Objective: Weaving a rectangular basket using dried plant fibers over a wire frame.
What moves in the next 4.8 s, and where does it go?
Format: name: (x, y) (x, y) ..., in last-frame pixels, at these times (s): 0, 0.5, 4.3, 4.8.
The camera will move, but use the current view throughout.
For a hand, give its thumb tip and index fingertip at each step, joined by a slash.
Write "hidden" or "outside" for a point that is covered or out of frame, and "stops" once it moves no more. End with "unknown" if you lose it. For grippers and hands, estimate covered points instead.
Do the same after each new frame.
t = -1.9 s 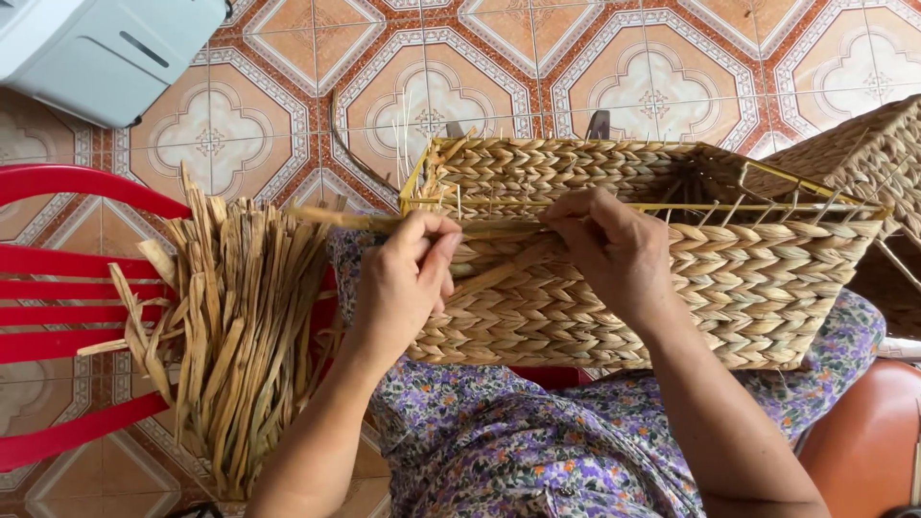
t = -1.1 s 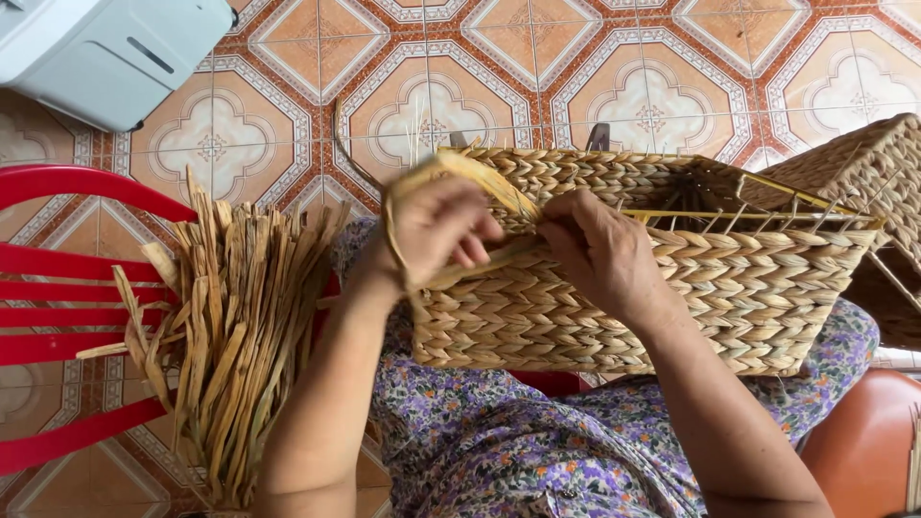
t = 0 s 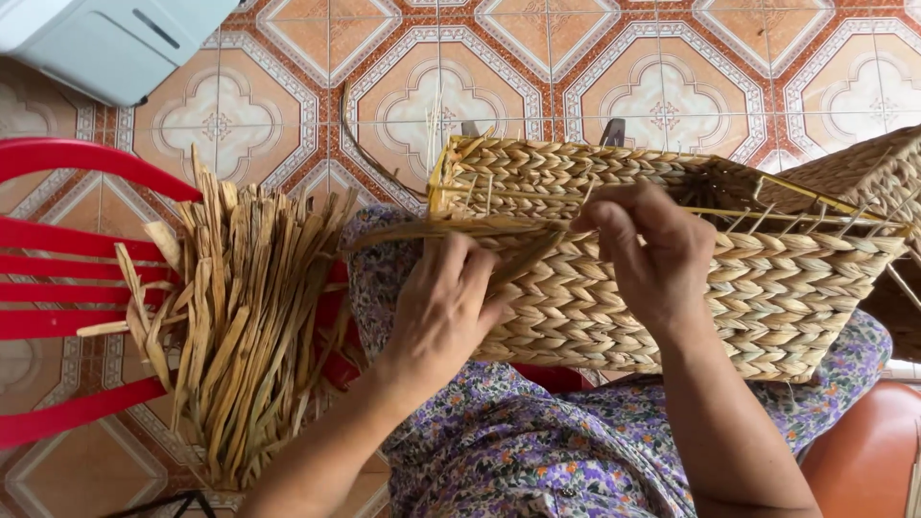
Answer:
rectangular woven basket: (662, 262) (652, 265) (608, 222) (596, 238)
long dried fiber strand: (439, 227) hidden (440, 263) (440, 263)
short dried fiber strand: (525, 259) (439, 160) (387, 216) (387, 216)
left hand: (514, 290)/(486, 254) (511, 239)/(492, 228) (272, 220)/(263, 210) (185, 186)/(179, 183)
right hand: (600, 200)/(596, 202) (530, 223)/(536, 209) (752, 238)/(729, 242) (727, 251)/(708, 252)

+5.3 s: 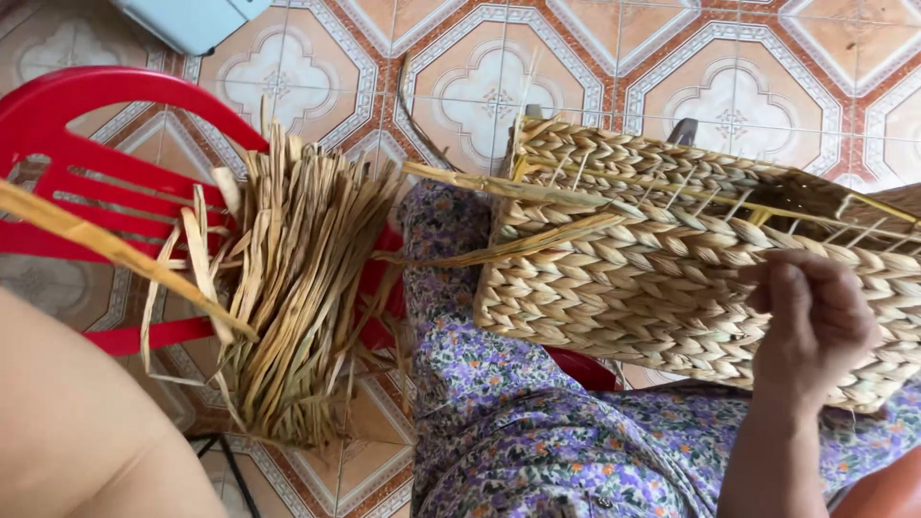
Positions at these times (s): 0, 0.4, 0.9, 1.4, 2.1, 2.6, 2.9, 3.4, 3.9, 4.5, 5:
rectangular woven basket: (705, 266) (726, 277) (732, 285) (730, 280) (727, 276) stops
short dried fiber strand: (518, 190) (518, 190) (518, 190) (518, 190) (484, 168) (485, 142) hidden hidden hidden hidden hidden
long tan dried fiber strand: (122, 252) (396, 235) (386, 241) (402, 234) (422, 231) (386, 269) (422, 182) (425, 204) (515, 210) (485, 247) (497, 264)
left hand: (157, 28)/(134, 11) (600, 238)/(605, 220) (597, 231)/(590, 213) (544, 241)/(554, 222) (482, 177)/(452, 142) (564, 205)/(546, 209) (574, 223)/(565, 221) (530, 240)/(538, 188) (487, 204)/(477, 214) (541, 182)/(542, 189) (546, 199)/(551, 187)
right hand: (793, 267)/(779, 273) (622, 219)/(632, 199) (618, 260)/(629, 260) (614, 195)/(623, 187) (575, 212)/(577, 199) (594, 202)/(596, 188) (593, 204)/(591, 194) (578, 190)/(584, 179) (541, 222)/(544, 188) (586, 190)/(586, 176) (586, 187)/(588, 178)

